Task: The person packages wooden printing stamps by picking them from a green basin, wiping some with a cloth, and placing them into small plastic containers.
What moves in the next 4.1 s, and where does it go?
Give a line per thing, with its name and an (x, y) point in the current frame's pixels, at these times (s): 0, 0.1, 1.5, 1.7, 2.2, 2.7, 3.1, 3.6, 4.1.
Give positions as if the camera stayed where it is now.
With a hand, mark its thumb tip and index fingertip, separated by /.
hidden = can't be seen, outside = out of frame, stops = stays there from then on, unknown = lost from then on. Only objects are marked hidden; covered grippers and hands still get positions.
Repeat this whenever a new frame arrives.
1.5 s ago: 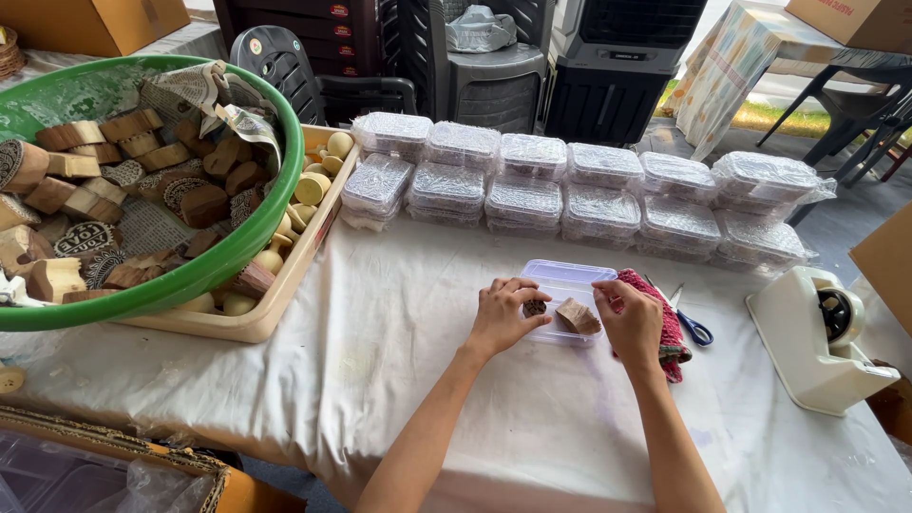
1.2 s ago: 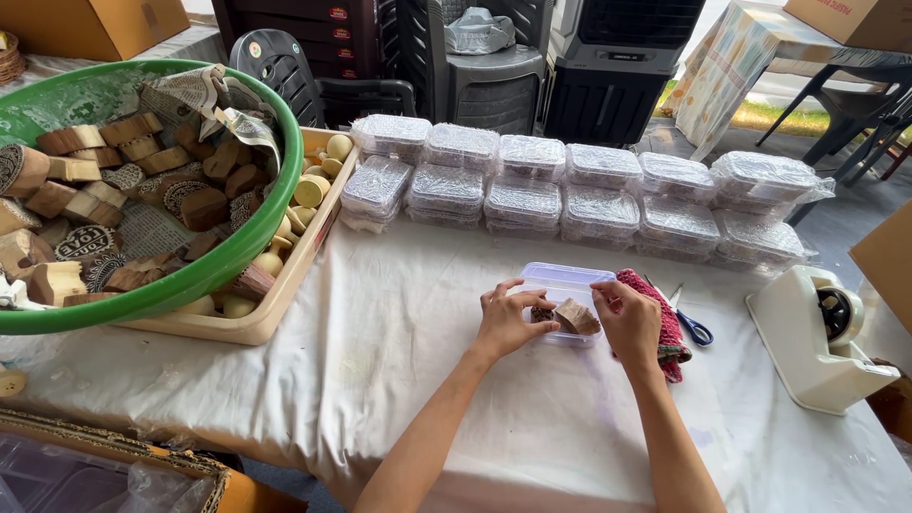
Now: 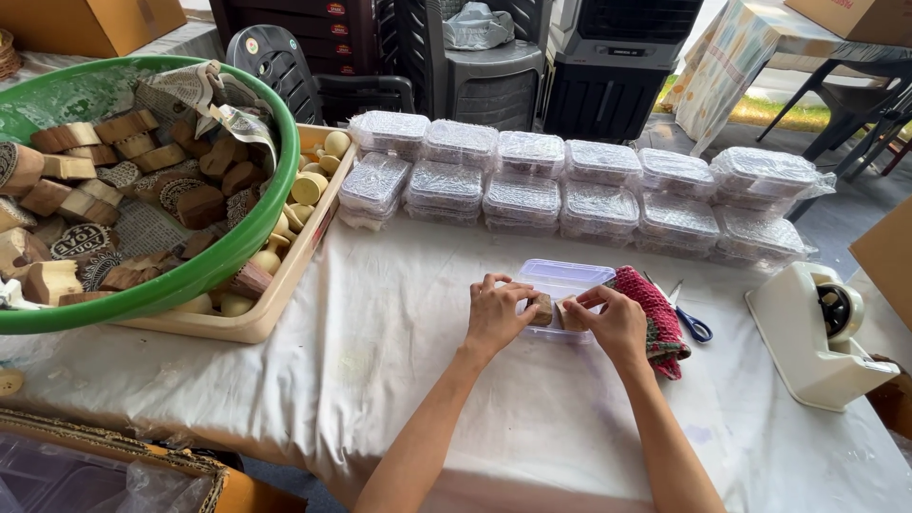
larger leaf-shaped wooden stamp: (571, 313) (571, 314) (567, 314) (564, 311) (564, 311) (564, 311) (564, 311) (558, 310) (548, 300)
left hand: (537, 308)/(535, 296) (537, 308)/(535, 294) (549, 321)/(537, 307) (533, 292)/(525, 290) (509, 267)/(513, 282) (520, 297)/(502, 277) (528, 289)/(510, 280) (523, 274)/(516, 253) (519, 270)/(517, 254)
right hand: (568, 303)/(581, 302) (567, 303)/(582, 301) (567, 308)/(571, 298) (590, 296)/(595, 289) (618, 275)/(605, 274) (582, 302)/(586, 278) (600, 292)/(594, 283) (560, 316)/(576, 309) (563, 318)/(567, 302)

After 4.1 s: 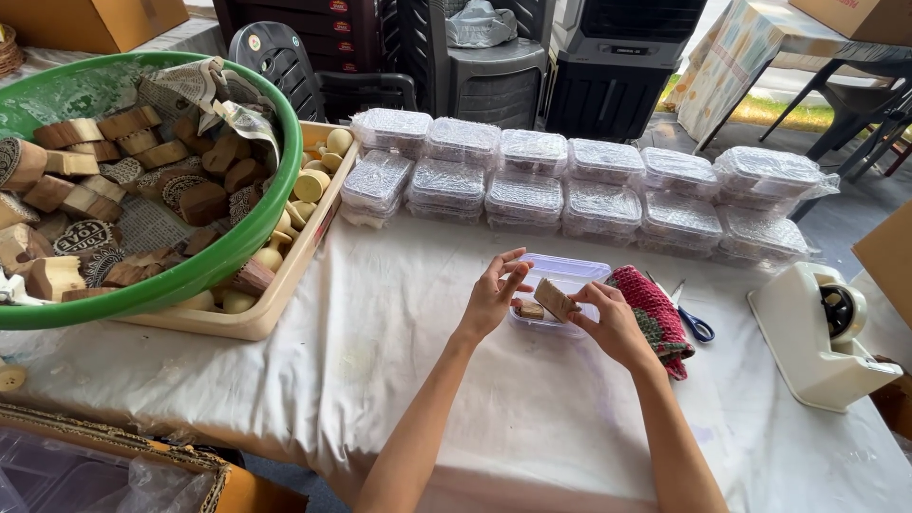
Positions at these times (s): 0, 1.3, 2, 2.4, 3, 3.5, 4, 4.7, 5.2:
left hand: (524, 268)/(522, 252) (526, 300)/(510, 272) (527, 286)/(511, 274) (528, 281)/(516, 262) (534, 311)/(542, 285) (540, 294)/(525, 281) (546, 312)/(543, 288) (501, 262)/(495, 268) (520, 291)/(510, 271)
right hand: (567, 317)/(572, 301) (586, 301)/(593, 282) (601, 287)/(599, 278) (591, 286)/(598, 279) (568, 299)/(571, 282) (565, 302)/(568, 285) (573, 299)/(570, 284) (612, 276)/(601, 276) (580, 300)/(588, 275)

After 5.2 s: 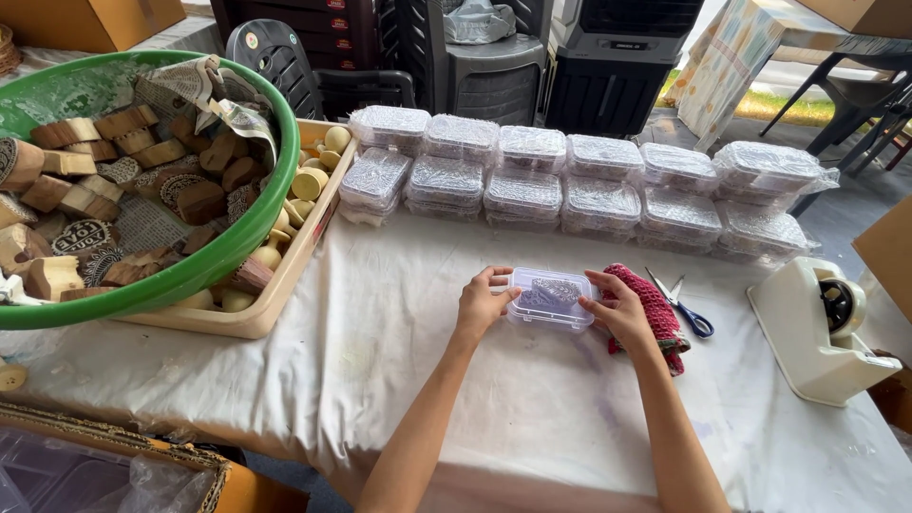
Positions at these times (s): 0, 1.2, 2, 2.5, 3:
clear plastic container with hinged lid: (550, 299) (563, 291) (561, 282) (545, 296) (549, 294)
left hand: (520, 290)/(510, 270) (537, 292)/(526, 265) (532, 285)/(525, 254) (526, 313)/(519, 276) (522, 274)/(512, 270)
right hand: (580, 299)/(588, 274) (604, 293)/(591, 276) (594, 290)/(596, 261) (572, 320)/(579, 273) (588, 284)/(587, 291)

